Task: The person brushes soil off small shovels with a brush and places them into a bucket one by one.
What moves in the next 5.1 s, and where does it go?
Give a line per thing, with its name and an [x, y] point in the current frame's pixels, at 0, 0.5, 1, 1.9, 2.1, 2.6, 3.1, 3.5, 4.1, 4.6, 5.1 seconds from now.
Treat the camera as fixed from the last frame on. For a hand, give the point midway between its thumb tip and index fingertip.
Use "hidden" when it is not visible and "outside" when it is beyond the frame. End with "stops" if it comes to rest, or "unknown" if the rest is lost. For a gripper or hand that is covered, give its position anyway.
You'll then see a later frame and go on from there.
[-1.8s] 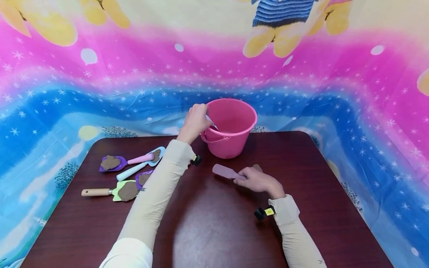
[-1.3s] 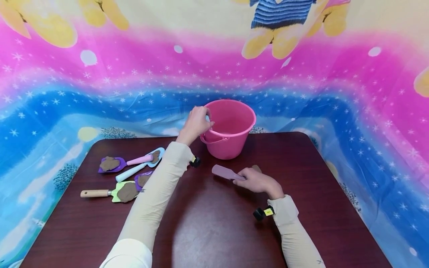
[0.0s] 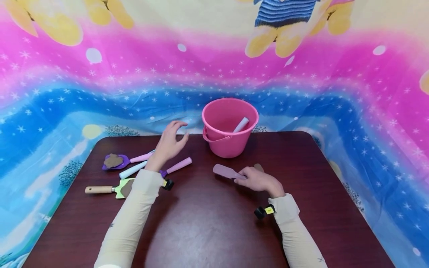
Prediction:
purple shovel with pink handle: [170, 170] [170, 170] [164, 173] [167, 171] [166, 171] [166, 175] [168, 177] [178, 176] [197, 167] [203, 164] [201, 162]
mauve cleaning brush: [230, 173] [230, 174] [231, 172] [231, 172] [231, 172] [231, 172] [231, 171] [230, 166] [223, 159] [216, 162] [213, 163]
brown soil clump: [148, 176] [150, 174] [151, 173] [163, 164] [166, 163] [170, 164] [175, 167] [187, 166] [207, 160] [220, 155] [218, 153]
left hand: [191, 129] [184, 158] [190, 172] [182, 190] [175, 189] [161, 189] [160, 189] [171, 186] [191, 177] [199, 169] [199, 168]
right hand: [241, 185] [241, 185] [243, 184] [243, 184] [243, 184] [243, 184] [242, 183] [240, 180] [230, 174] [222, 178] [220, 180]

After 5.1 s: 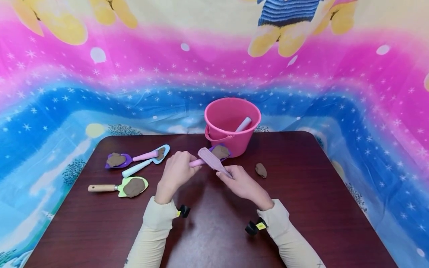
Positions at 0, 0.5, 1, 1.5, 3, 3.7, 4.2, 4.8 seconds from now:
mauve cleaning brush: [215, 162] [217, 163] [218, 163] [220, 163] [235, 156] [224, 160] [216, 163] [219, 161]
brown soil clump: [221, 152] [223, 156] [222, 156] [224, 156] [228, 174] stops
left hand: [202, 167] [201, 169] [198, 169] [198, 170] [190, 166] [199, 170] stops
right hand: [222, 179] [222, 179] [222, 179] [225, 179] [241, 173] [230, 177] [223, 180] [225, 178]

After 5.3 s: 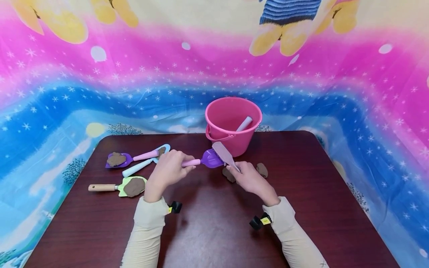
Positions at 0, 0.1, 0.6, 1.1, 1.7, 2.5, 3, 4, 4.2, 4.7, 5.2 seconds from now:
purple shovel with pink handle: [202, 162] [201, 162] [198, 163] [198, 164] [205, 163] [203, 161] [202, 161] [198, 161] [197, 160] [194, 159] [193, 159]
mauve cleaning brush: [227, 156] [227, 156] [229, 156] [230, 156] [218, 162] [218, 163] [218, 162] [227, 158] [230, 157] [233, 156] [233, 157]
left hand: [197, 166] [196, 166] [193, 166] [194, 168] [200, 169] [197, 165] [197, 165] [193, 165] [191, 164] [189, 163] [187, 163]
right hand: [232, 173] [232, 173] [235, 172] [236, 172] [225, 179] [224, 180] [225, 179] [232, 174] [235, 172] [239, 171] [240, 171]

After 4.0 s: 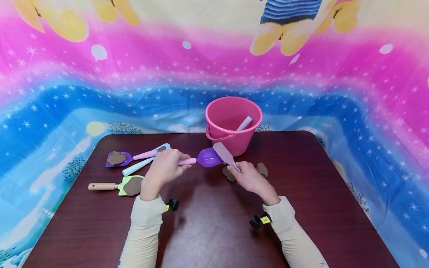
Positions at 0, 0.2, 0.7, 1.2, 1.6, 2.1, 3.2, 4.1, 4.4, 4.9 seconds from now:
left hand: [193, 164] [191, 163] [189, 162] [187, 163] [188, 164] [195, 168] [198, 171] [202, 168] [201, 166] [195, 165]

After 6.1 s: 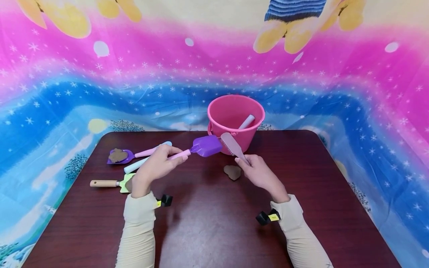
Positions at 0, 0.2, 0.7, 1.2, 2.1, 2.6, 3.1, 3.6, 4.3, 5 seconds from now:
purple shovel with pink handle: [192, 150] [194, 151] [203, 153] [207, 154] [203, 152] [202, 152] [202, 152] [202, 151] [207, 153] [206, 153]
mauve cleaning brush: [235, 148] [234, 148] [229, 149] [224, 153] [229, 148] [233, 146] [238, 144] [242, 143] [223, 153] [224, 152]
left hand: [190, 159] [191, 161] [201, 162] stops
right hand: [240, 165] [240, 165] [236, 167] [231, 172] [237, 168] [240, 165] [244, 163] [247, 162] [230, 173] [230, 172]

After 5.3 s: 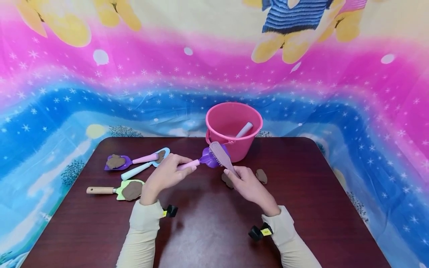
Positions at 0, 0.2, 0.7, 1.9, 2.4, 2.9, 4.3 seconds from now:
purple shovel with pink handle: [201, 161] [200, 160] [200, 160] [190, 155] [197, 147] [206, 138] [218, 125]
mauve cleaning brush: [224, 159] [226, 157] [232, 156] [236, 166] [240, 167] [241, 167] [241, 171]
left hand: [198, 168] [198, 168] [197, 167] [187, 163] [195, 155] [204, 144] [215, 129]
right hand: [230, 178] [233, 177] [237, 174] [247, 181] [249, 182] stops

